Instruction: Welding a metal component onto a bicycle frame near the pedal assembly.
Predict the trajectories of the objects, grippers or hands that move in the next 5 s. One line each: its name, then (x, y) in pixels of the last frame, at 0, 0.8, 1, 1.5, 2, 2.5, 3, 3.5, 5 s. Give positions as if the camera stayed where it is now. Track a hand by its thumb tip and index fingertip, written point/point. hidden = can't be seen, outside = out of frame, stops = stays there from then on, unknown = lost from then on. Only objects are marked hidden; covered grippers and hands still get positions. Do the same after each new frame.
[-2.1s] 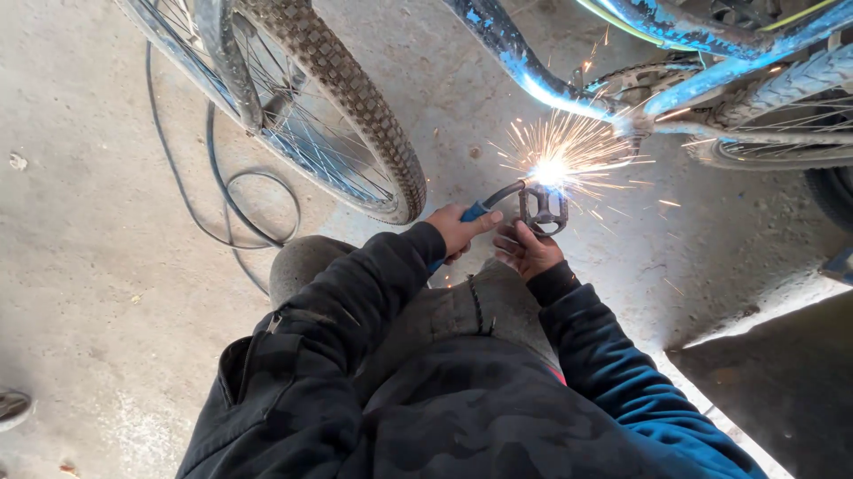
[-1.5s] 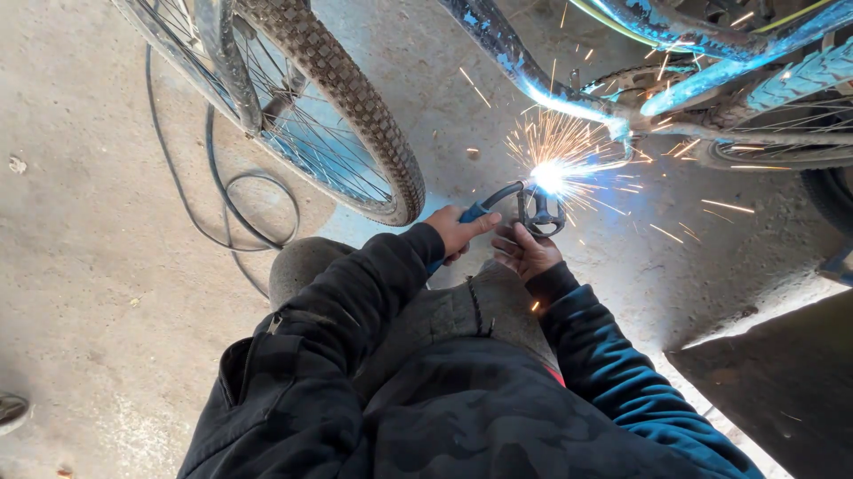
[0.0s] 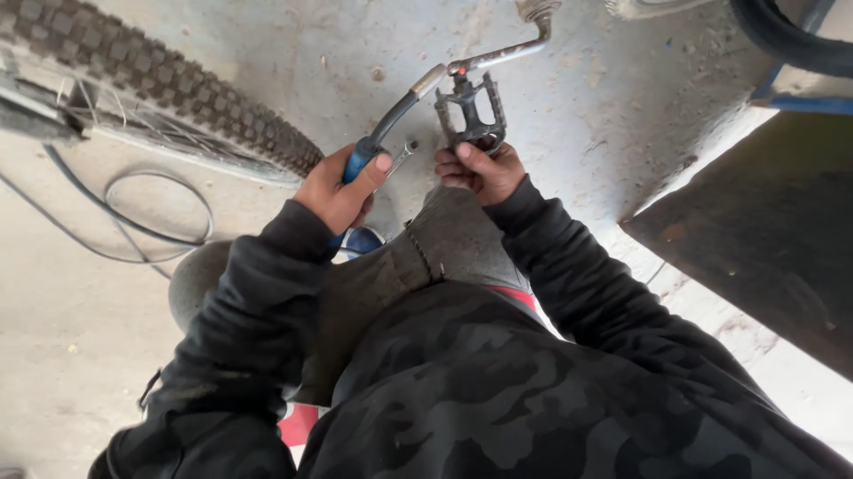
blue-handled welding torch: (369, 148) (379, 142) (381, 145) (377, 152) (324, 136) (291, 145) (285, 139) (297, 144) (369, 170)
black bicycle pedal with crank: (471, 112) (466, 108) (466, 108) (466, 108) (466, 108) (466, 108) (466, 108) (466, 108) (553, 57)
left hand: (386, 158)/(379, 180) (399, 163)/(371, 167) (403, 166)/(374, 155) (400, 172)/(372, 164) (347, 150)/(346, 158) (321, 149)/(315, 157) (317, 142)/(315, 144) (335, 149)/(326, 143) (394, 194)/(384, 152)
right hand: (466, 148)/(453, 146) (417, 134)/(389, 115) (404, 140)/(373, 131) (401, 145)/(374, 140) (437, 175)/(419, 167) (513, 23)/(534, 11) outside (524, 30)/(529, 9) (508, 106)/(621, 15)

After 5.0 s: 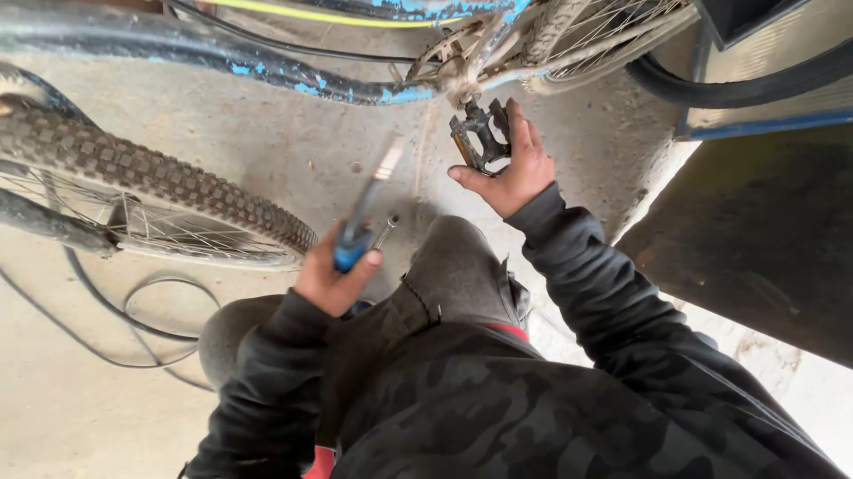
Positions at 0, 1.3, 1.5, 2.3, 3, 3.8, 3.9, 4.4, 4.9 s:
blue-handled welding torch: (353, 239) (521, 249) (529, 248) (560, 155) (550, 174) (550, 141) (546, 146) (555, 147) (553, 133)
black bicycle pedal with crank: (482, 137) (491, 141) (491, 141) (491, 145) (488, 169) (486, 146) (493, 146) (495, 145) (500, 133)
welding ground clamp with black cable: hidden hidden (444, 41) (447, 41) (437, 9) outside (354, 47) (342, 107) (369, 79)
left hand: (374, 254)/(364, 224) (364, 128)/(365, 114) (388, 66)/(382, 33) (442, 53)/(436, 54) (436, 18)/(428, 21) (362, 31)/(361, 38) (347, 93)/(340, 97) (362, 117)/(310, 125) (367, 113)/(347, 81)
right hand: (454, 175)/(518, 102) (487, 261)/(484, 247) (492, 257)/(490, 245) (533, 177)/(525, 159) (526, 195)/(518, 180) (506, 170)/(504, 152) (506, 169)/(503, 151) (511, 170)/(514, 149) (512, 155)/(514, 135)

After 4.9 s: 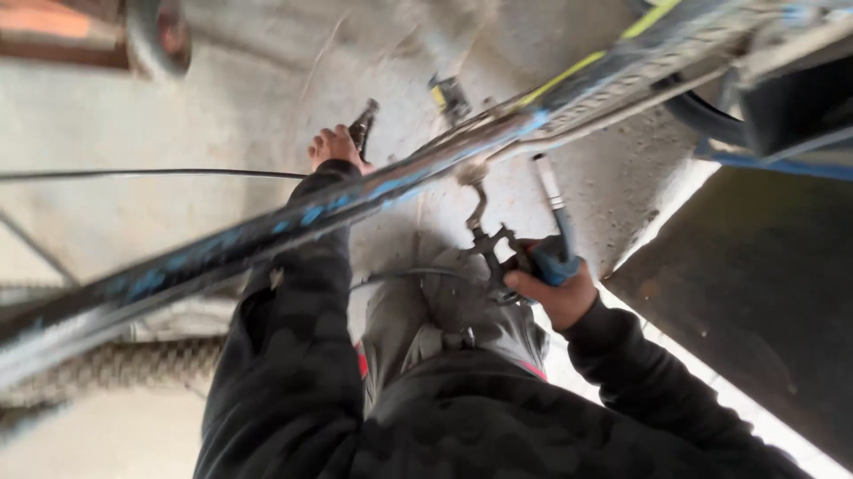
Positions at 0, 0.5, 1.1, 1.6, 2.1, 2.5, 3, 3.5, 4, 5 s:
blue-handled welding torch: (558, 259) (548, 266) (552, 268) (547, 265) (580, 293) (543, 388) (354, 441) (433, 387) (453, 351) (454, 337)
welding ground clamp with black cable: (360, 130) (407, 124) (414, 85) stops
left hand: (360, 161)/(336, 127) (377, 132)/(393, 108) (397, 123)/(413, 99) (456, 245)/(473, 257) (477, 245)/(485, 244) (440, 320)/(439, 292) (391, 458)/(350, 405) (441, 413)/(453, 410) (457, 366)/(447, 376) (466, 355)/(440, 349)
right hand: (513, 282)/(517, 252) (505, 291)/(508, 259) (503, 288)/(510, 259) (504, 284)/(516, 266) (538, 299)/(544, 279) (499, 396)/(514, 363) outside/(412, 473) (483, 389)/(475, 350) (472, 342)/(477, 327) (476, 323)/(480, 304)

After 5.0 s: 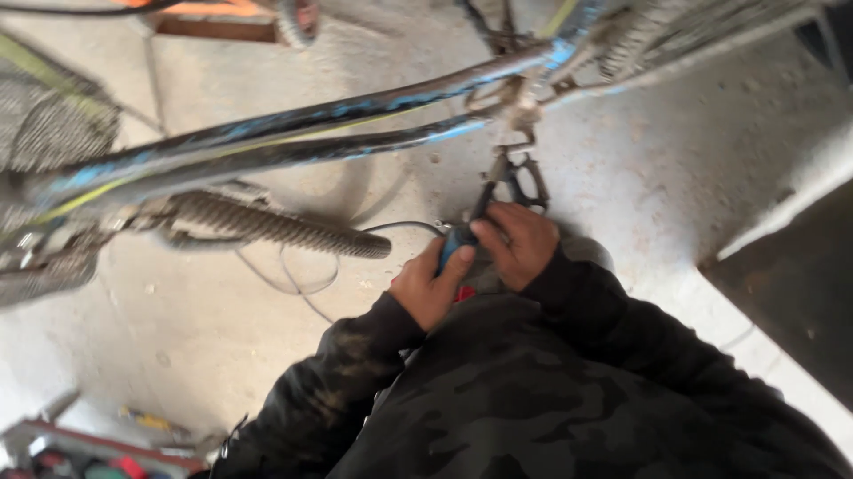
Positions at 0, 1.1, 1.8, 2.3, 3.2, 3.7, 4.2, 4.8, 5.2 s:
blue-handled welding torch: (461, 239) (461, 234) (459, 240) (459, 238) (433, 261) (443, 250) (453, 246) (459, 243) (459, 242)
left hand: (465, 252)/(455, 255) (469, 249)/(457, 262) (468, 249)/(458, 266) (468, 249)/(457, 266) (433, 274)/(445, 277) (443, 259)/(444, 278) (456, 258)/(449, 254) (467, 256)/(449, 257) (467, 256)/(452, 262)
right hand: (477, 227)/(488, 216) (482, 219)/(485, 215) (476, 222)/(472, 212) (479, 220)/(475, 212) (473, 243)/(475, 228) (458, 241)/(467, 222) (462, 237)/(467, 216) (473, 232)/(475, 221) (473, 230)/(474, 214)

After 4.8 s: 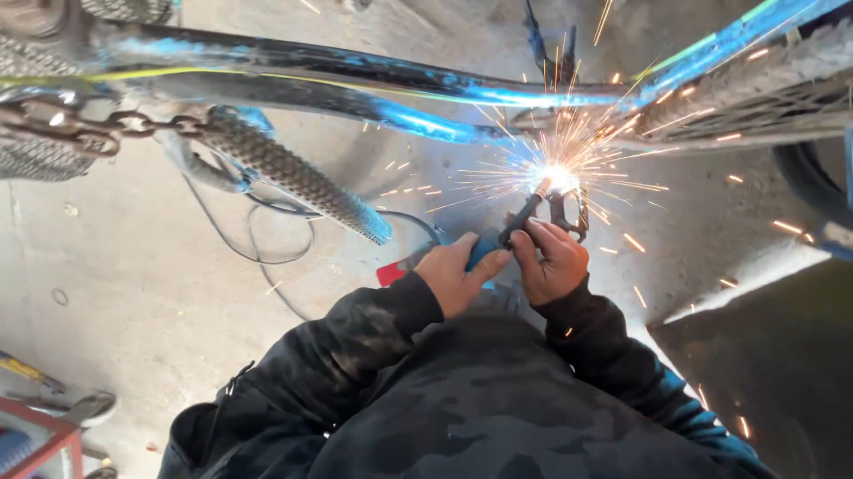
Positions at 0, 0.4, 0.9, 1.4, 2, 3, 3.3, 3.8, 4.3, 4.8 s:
blue-handled welding torch: (494, 242) (494, 241) (495, 241) (485, 242) (403, 233) (450, 250) (470, 242) (490, 233) (498, 237) (502, 236)
black bicycle pedal with crank: (564, 212) (564, 212) (564, 212) (564, 212) (553, 208) (592, 211) (588, 209) (577, 216) (566, 212) (547, 215)
left hand: (505, 256)/(476, 254) (503, 256)/(476, 260) (504, 255)/(476, 260) (496, 254)/(485, 238) (413, 256)/(421, 248) (451, 270)/(460, 265) (475, 251)/(484, 255) (489, 231)/(503, 257) (496, 239)/(511, 260) (500, 239)/(512, 260)
right hand: (514, 234)/(516, 225) (515, 233)/(517, 218) (516, 233)/(514, 218) (514, 233)/(515, 218) (527, 234)/(584, 189) (566, 234)/(629, 192) (565, 236)/(624, 191) (553, 238)/(622, 195) (536, 242)/(617, 196) (526, 238)/(597, 193)

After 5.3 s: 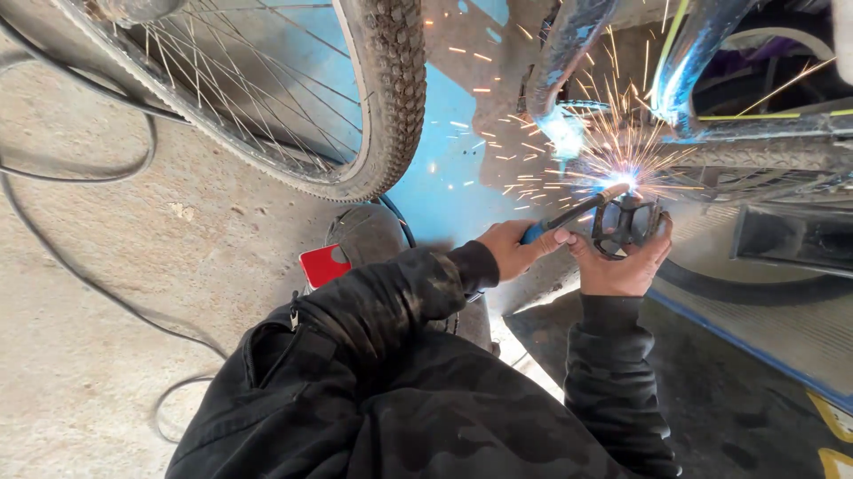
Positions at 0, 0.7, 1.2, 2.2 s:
blue-handled welding torch: (540, 232) (402, 227) (425, 187) (523, 315)
black bicycle pedal with crank: (628, 225) (636, 223) (647, 244) (647, 244)
left hand: (564, 238)/(529, 257) (423, 196)/(424, 206) (451, 202)/(433, 186) (568, 68)/(595, 37)
right hand: (559, 237)/(666, 211) (604, 249)/(648, 234) (501, 284)/(532, 242) (519, 311)/(530, 297)

